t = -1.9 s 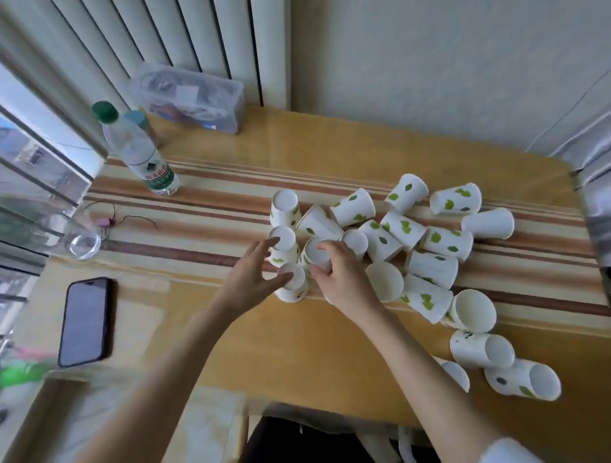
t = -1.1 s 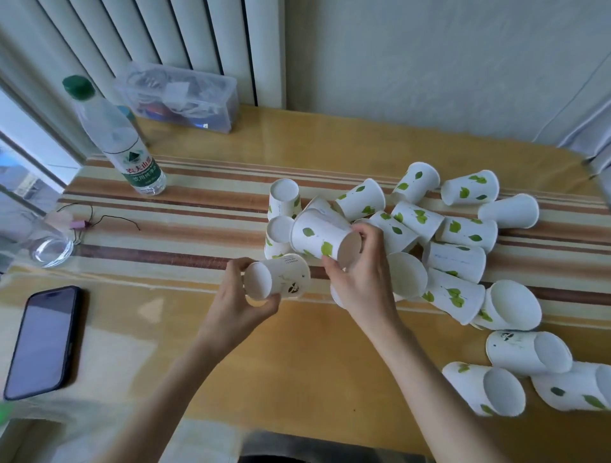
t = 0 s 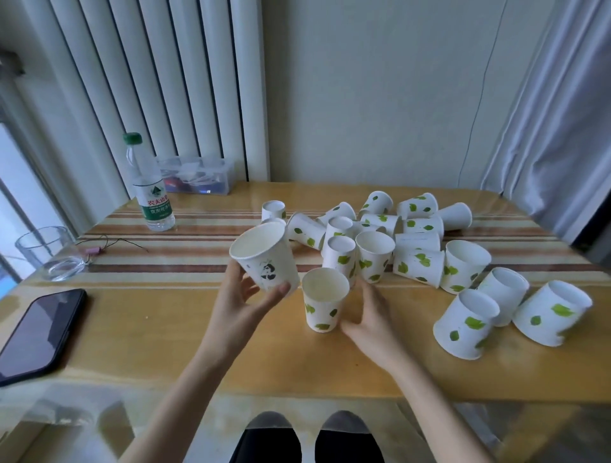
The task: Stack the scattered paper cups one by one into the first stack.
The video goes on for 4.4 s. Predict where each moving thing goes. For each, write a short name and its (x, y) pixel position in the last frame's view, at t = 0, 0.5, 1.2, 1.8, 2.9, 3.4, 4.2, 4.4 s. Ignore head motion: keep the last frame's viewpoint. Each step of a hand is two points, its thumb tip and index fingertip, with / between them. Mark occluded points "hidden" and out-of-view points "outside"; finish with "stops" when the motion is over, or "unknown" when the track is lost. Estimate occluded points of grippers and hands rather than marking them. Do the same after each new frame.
white paper cup with panda print: (266, 258) (333, 281) (306, 285) hidden hidden hidden hidden hidden
white paper cup with green leaves: (324, 300) (324, 300) (324, 300) (324, 300) (324, 300) (324, 300) (306, 302) (280, 287)
white paper cup with green leaves: (374, 254) (374, 254) (326, 238) (306, 275) (306, 275) hidden hidden hidden
white paper cup with green leaves: (274, 224) (274, 224) (274, 224) (274, 224) (229, 243) (225, 251) (303, 262) (281, 249)
white paper cup with green leaves: (340, 256) (340, 256) (340, 256) (340, 256) (331, 243) (303, 270) hidden hidden
left hand: (291, 289)/(268, 250) (344, 315)/(315, 258) (323, 311)/(307, 275) (267, 272)/(248, 254) (232, 253)/(207, 243) (225, 238)/(214, 211) (327, 285)/(312, 235) (302, 269)/(280, 221)
right hand: (336, 318)/(353, 276) (372, 298)/(376, 271) (317, 243)/(341, 206) (338, 272)/(362, 255) (341, 218)/(336, 196) (305, 254)/(294, 237) (344, 256)/(352, 247) (326, 252)/(352, 244)

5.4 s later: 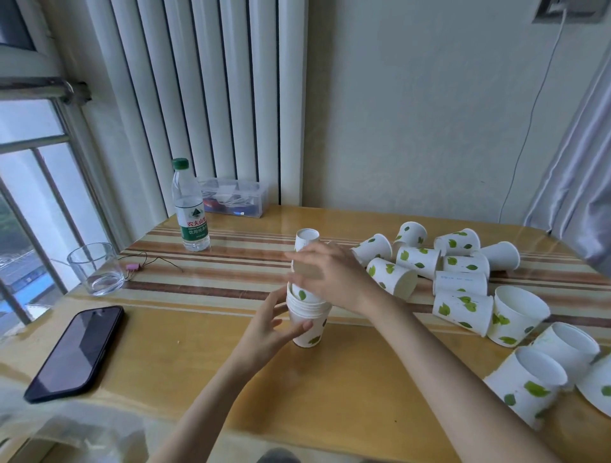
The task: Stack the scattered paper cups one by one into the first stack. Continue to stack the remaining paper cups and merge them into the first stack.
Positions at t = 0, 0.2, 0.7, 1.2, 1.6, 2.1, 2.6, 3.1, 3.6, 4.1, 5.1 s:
white paper cup with green leaves: (308, 330) (308, 330) (308, 330) (308, 330) (308, 330) (308, 330) (308, 330) (308, 330) (298, 319) (290, 304) (289, 301)
white paper cup with green leaves: (306, 240) (306, 240) (306, 240) (297, 242) (253, 289) (253, 273) (308, 270) (307, 278) hidden hidden hidden
white paper cup with green leaves: (337, 260) (337, 260) (337, 260) (337, 246) (315, 256) (305, 285) hidden hidden hidden hidden hidden
white paper cup with green leaves: (391, 278) (391, 278) (391, 278) (391, 278) (391, 278) (391, 278) (391, 278) (373, 279) (302, 265) (291, 255) (286, 254)
white paper cup with green leaves: (526, 385) (526, 385) (526, 385) (526, 385) (526, 385) (526, 385) (526, 385) (526, 385) (526, 385) (526, 385) (514, 380)
left hand: (314, 324)/(299, 290) (291, 332)/(281, 301) (306, 255)/(290, 222) (303, 240)/(287, 218) (256, 305)/(234, 289) (262, 270)/(246, 266) (314, 284)/(294, 243) (321, 324)/(301, 286) (311, 311)/(294, 281) (299, 302)/(282, 270) (469, 330)/(469, 287)
right hand: (285, 272)/(284, 251) (278, 291)/(276, 270) (328, 261)/(337, 230) (330, 249)/(341, 220) (320, 261)/(332, 232) (307, 287)/(311, 263) (378, 295)/(394, 275) (366, 278)/(396, 263) (286, 268)/(296, 234) (309, 266)/(326, 242) (492, 392)/(547, 381)

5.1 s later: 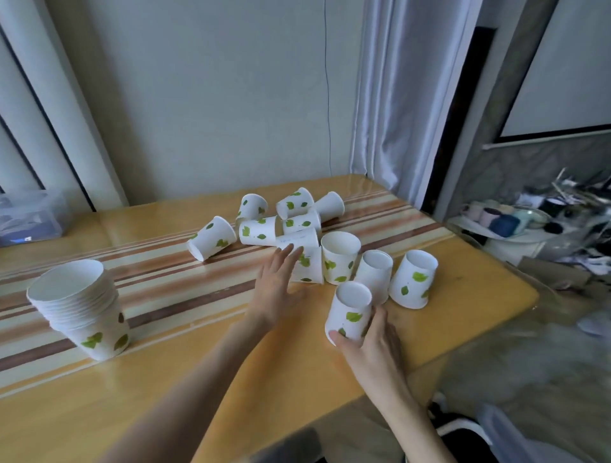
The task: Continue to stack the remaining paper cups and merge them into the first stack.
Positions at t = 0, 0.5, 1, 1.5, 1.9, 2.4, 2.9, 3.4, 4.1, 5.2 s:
white paper cup with green leaves: (305, 265) (265, 253) (25, 233) (62, 281) hidden hidden hidden hidden hidden hidden
white paper cup with green leaves: (348, 312) (314, 290) (186, 279) (150, 244) (58, 260) (67, 276) (67, 276) (67, 276) (67, 276) hidden
white paper cup with green leaves: (340, 256) (340, 256) (340, 256) (340, 256) (340, 256) (340, 256) (340, 256) (340, 256) (250, 293) (16, 243)
white paper cup with panda print: (373, 275) (373, 275) (373, 275) (373, 275) (373, 275) (373, 275) (373, 275) (370, 276) (317, 291) (192, 265)
left hand: (308, 285)/(300, 245) (278, 270)/(247, 246) (58, 248)/outside (84, 299)/(40, 261) (98, 312)/(73, 289) (61, 322)/(15, 296) (258, 317)/(245, 293) (347, 265)/(316, 232) (264, 304)/(233, 267) (54, 247)/outside
right hand: (331, 333)/(367, 303) (296, 319)/(327, 275) (185, 291)/(214, 269) (151, 224)/(170, 206) (10, 260)/(49, 225) (57, 283)/(83, 240) (307, 294)/(308, 274) (361, 277)/(385, 253) (310, 290)/(325, 256) (189, 257)/(208, 249)

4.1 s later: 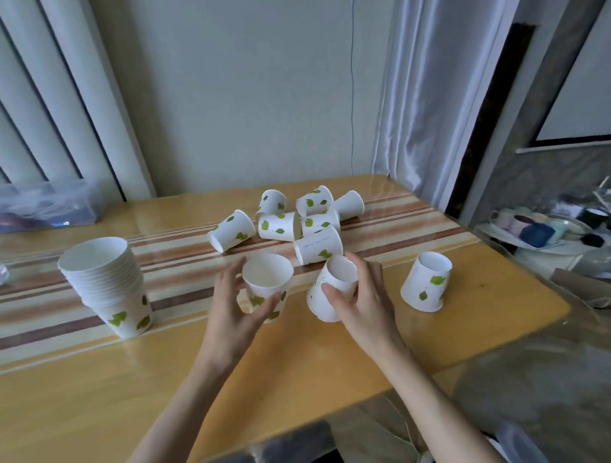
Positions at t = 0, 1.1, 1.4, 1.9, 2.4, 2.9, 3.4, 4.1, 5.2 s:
white paper cup with green leaves: (266, 284) (57, 220) (83, 243) (93, 257) hidden hidden hidden hidden hidden
white paper cup with panda print: (332, 287) (212, 253) (221, 245) (96, 206) (99, 253) (95, 251) (95, 251) (95, 251) hidden
white paper cup with green leaves: (318, 246) (318, 246) (318, 246) (318, 246) (318, 246) (318, 246) (318, 246) (318, 242) (85, 241)
white paper cup with green leaves: (426, 281) (426, 281) (426, 281) (426, 281) (426, 281) (426, 281) (423, 279) (368, 264) (201, 238)
left hand: (280, 296)/(251, 258) (90, 226)/(12, 177) (105, 246)/(62, 216) (100, 282)/(58, 254) (110, 313)/(94, 289) (181, 344)/(176, 322) (320, 275)/(311, 254) (320, 255)/(309, 223) (119, 252)/(20, 214)
right hand: (325, 285)/(342, 252) (210, 244)/(228, 239) (211, 252)/(237, 231) (71, 231)/(102, 189) (77, 247)/(107, 223) (254, 289)/(254, 271) (404, 274)/(458, 252) (357, 281)/(379, 267) (204, 229)/(225, 222)

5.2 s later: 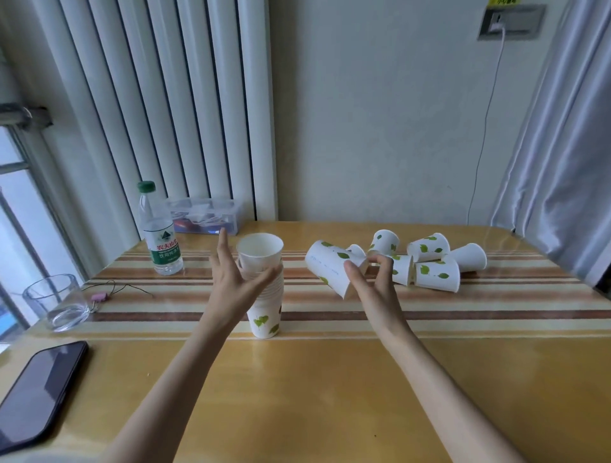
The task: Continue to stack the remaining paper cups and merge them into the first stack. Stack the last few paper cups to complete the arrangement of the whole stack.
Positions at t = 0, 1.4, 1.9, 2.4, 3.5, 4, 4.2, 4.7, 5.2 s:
white paper cup with green leaves: (334, 267) (257, 255) (257, 255) (257, 255) (257, 255) hidden hidden hidden hidden
white paper cup with green leaves: (354, 252) (354, 252) (354, 252) (348, 261) (337, 318) (277, 229) (250, 219) (260, 253) hidden
white paper cup with green leaves: (397, 268) (397, 268) (397, 268) (389, 264) (387, 315) (354, 264) (340, 259) (321, 229) (258, 248)
left hand: (281, 268)/(224, 228) (255, 307)/(238, 283) (347, 300)/(332, 273) (349, 273)/(328, 256) (361, 341)/(329, 309) (300, 243)/(261, 203) (269, 227)/(229, 193) (274, 256)/(244, 235) (266, 285)/(249, 263)
right hand: (346, 262)/(360, 258) (287, 264)/(296, 242) (408, 293)/(422, 276) (393, 275)/(410, 241) (376, 328)/(398, 289) (337, 270)/(364, 235) (325, 265)/(353, 228) (310, 229)/(338, 202) (243, 248)/(264, 226)

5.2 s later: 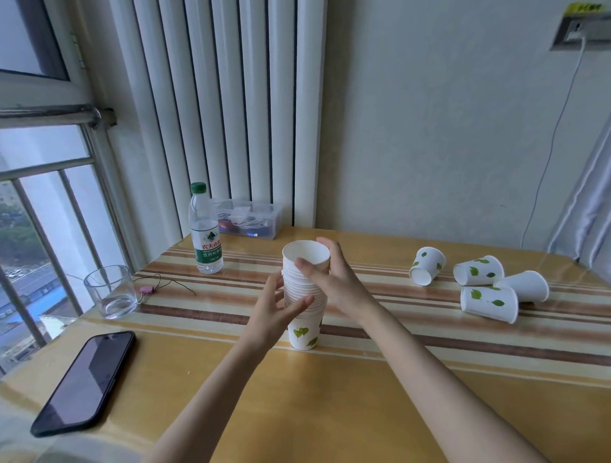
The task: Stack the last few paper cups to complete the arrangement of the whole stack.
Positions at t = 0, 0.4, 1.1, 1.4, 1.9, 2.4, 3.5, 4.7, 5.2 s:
white paper cup with green leaves: (427, 265) (427, 265) (427, 265) (429, 262) (428, 277) (398, 341) (295, 225) (307, 259) hidden
white paper cup with green leaves: (489, 303) (489, 303) (489, 303) (489, 299) (506, 294) (470, 353) (399, 302) (368, 230) (306, 255)
left hand: (312, 297)/(294, 272) (308, 315)/(280, 284) (431, 302)/(413, 279) (440, 271)/(407, 252) (442, 291)/(413, 279) (414, 372)/(385, 338) (317, 230)/(275, 194) (323, 266)/(295, 236) (314, 296)/(298, 272)
right hand: (294, 258)/(313, 236) (329, 283)/(343, 261) (486, 324)/(522, 292) (484, 315)/(506, 277) (498, 298)/(524, 285) (454, 359)/(471, 319) (391, 300)/(415, 275) (367, 227)/(392, 208) (297, 262)/(314, 235)

